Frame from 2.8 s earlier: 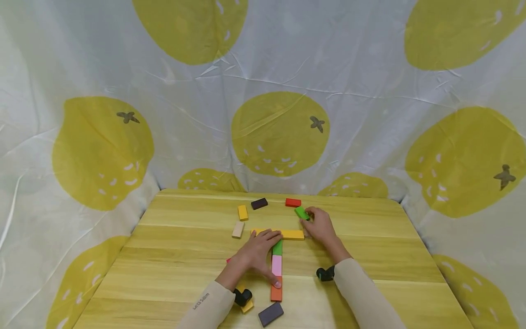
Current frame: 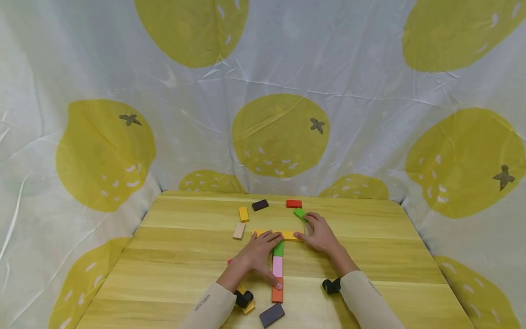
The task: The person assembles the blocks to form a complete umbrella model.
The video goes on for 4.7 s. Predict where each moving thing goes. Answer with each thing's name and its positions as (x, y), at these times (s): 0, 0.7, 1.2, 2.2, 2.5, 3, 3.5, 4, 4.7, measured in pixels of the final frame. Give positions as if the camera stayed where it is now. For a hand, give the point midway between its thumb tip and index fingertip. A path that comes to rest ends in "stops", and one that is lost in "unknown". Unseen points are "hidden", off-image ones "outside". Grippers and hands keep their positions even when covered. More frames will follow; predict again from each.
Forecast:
right hand: (294, 226) (294, 222) (292, 217) (287, 211) (286, 211) (285, 211) (281, 212) (280, 214) (281, 216)

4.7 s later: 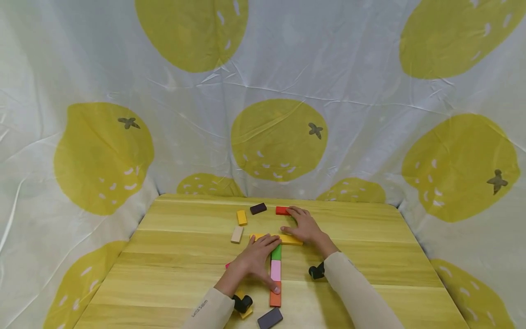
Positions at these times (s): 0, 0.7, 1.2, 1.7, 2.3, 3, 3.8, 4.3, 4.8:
right hand: (279, 219) (280, 220) (281, 220) (288, 221) (291, 225) stops

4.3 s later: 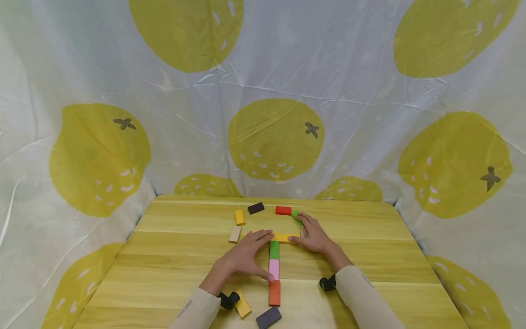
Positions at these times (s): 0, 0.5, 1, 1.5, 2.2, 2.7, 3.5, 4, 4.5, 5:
left hand: (267, 256) (236, 233) (228, 235) (230, 236) (235, 233) (235, 231) (237, 233) (237, 233) (237, 232) (233, 224)

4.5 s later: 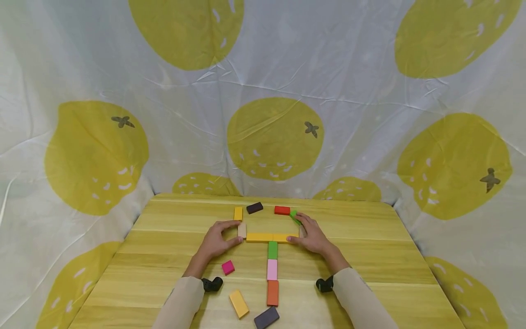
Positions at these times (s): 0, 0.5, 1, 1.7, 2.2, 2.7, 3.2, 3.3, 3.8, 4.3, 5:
short yellow block: (238, 213) (238, 213) (238, 213) (240, 213) (242, 215) (246, 215) stops
left hand: (236, 231) (232, 224) (231, 214) (234, 216) (236, 217) (240, 217) stops

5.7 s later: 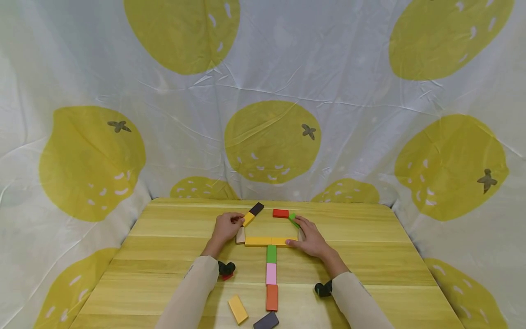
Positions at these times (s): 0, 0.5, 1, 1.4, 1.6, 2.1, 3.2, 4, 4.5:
left hand: (239, 219) (239, 218) (246, 213) (255, 219) (257, 221) (260, 220) stops

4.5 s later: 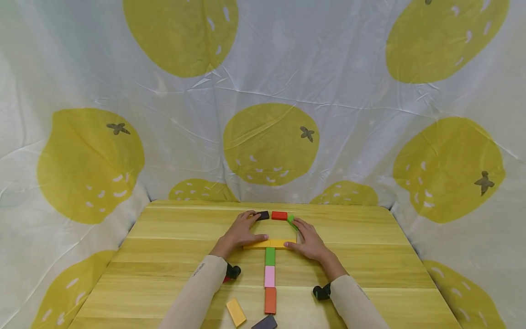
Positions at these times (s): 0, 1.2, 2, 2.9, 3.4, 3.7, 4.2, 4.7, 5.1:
left hand: (258, 226) (238, 221) (257, 228) (265, 232) (265, 232) unknown

